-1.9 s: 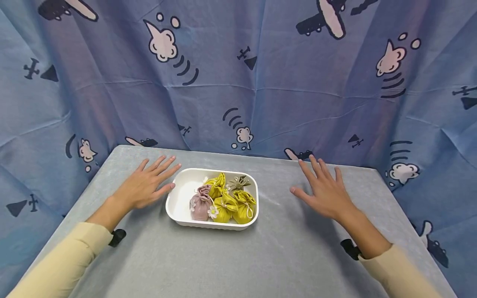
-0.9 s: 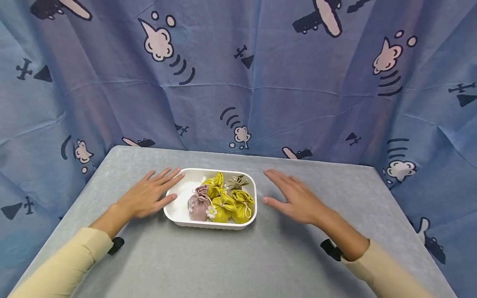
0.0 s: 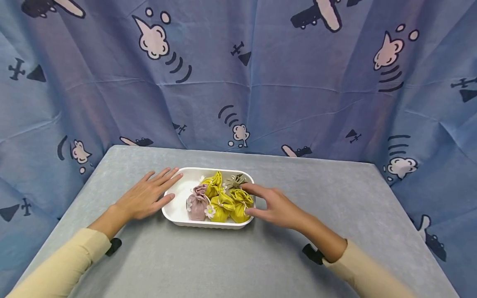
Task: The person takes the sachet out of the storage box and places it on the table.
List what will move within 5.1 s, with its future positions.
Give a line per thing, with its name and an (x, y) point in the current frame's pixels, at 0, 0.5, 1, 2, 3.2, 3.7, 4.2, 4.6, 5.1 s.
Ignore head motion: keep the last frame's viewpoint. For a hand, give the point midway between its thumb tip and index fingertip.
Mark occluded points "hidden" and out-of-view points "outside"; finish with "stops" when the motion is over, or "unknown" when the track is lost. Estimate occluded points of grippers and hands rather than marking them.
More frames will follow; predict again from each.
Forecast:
yellow drawstring sachet: (240, 207) (240, 207) (240, 207) (242, 207) (276, 186) (290, 187) (297, 188) stops
right hand: (250, 198) (246, 197) (246, 196) (249, 191) (285, 169) (300, 171) (307, 172) (306, 176) (298, 173)

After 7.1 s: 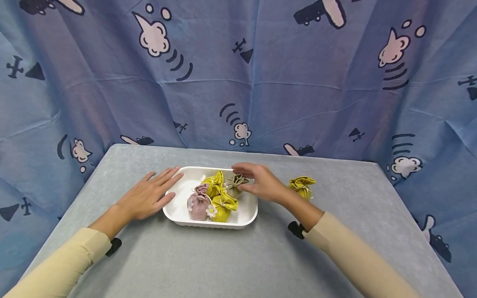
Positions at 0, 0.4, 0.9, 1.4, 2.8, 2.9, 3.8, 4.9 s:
gray-green drawstring sachet: (236, 185) (236, 185) (236, 187) (239, 186) (272, 173) (273, 175) (275, 187) (274, 183)
right hand: (242, 178) (241, 177) (242, 171) (245, 166) (281, 151) (282, 153) (283, 170) (250, 188)

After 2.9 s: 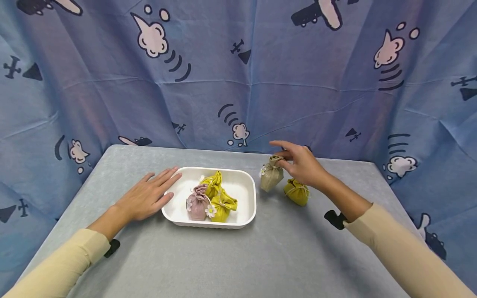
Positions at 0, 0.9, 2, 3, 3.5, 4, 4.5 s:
gray-green drawstring sachet: (271, 175) (274, 186) (273, 180) stops
right hand: (280, 153) (281, 170) (248, 187) (227, 199) (221, 200) (222, 200) (227, 196)

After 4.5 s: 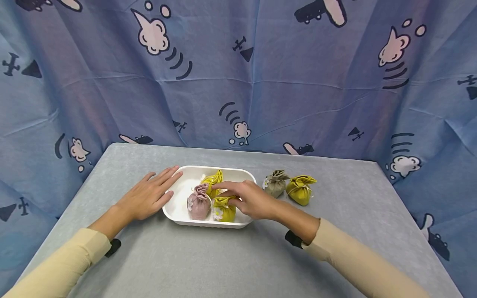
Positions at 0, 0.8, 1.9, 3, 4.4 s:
yellow sachet with white flower: (224, 209) (246, 203) (278, 198) (271, 207) (269, 203)
right hand: (228, 195) (250, 181) (283, 175) (273, 190) (227, 190)

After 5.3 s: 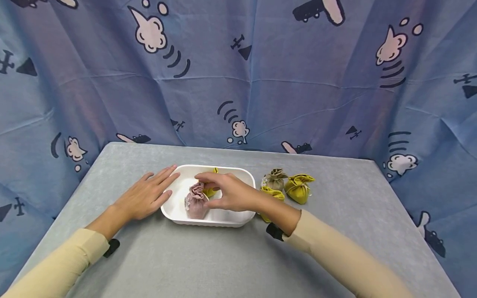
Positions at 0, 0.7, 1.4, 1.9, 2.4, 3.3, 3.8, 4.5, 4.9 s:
pink drawstring sachet: (197, 203) (196, 203) (199, 204) (203, 205) (212, 203) (252, 193) (274, 191) (303, 189) (305, 198)
right hand: (208, 192) (201, 193) (205, 192) (208, 190) (217, 188) (262, 174) (288, 171) (317, 167) (318, 176)

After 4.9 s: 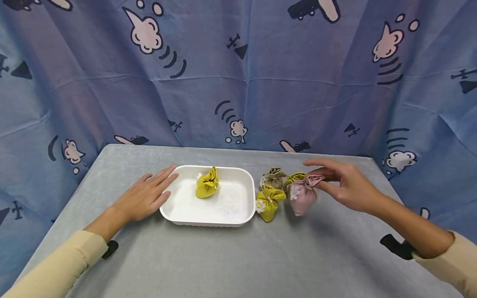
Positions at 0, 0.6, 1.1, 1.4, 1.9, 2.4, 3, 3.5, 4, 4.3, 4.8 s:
pink drawstring sachet: (303, 196) (294, 206) (291, 208) (293, 213) stops
right hand: (315, 174) (303, 188) (298, 190) (295, 187) (272, 182) (250, 181) (232, 179) (223, 174) (217, 174) (215, 174) (211, 176)

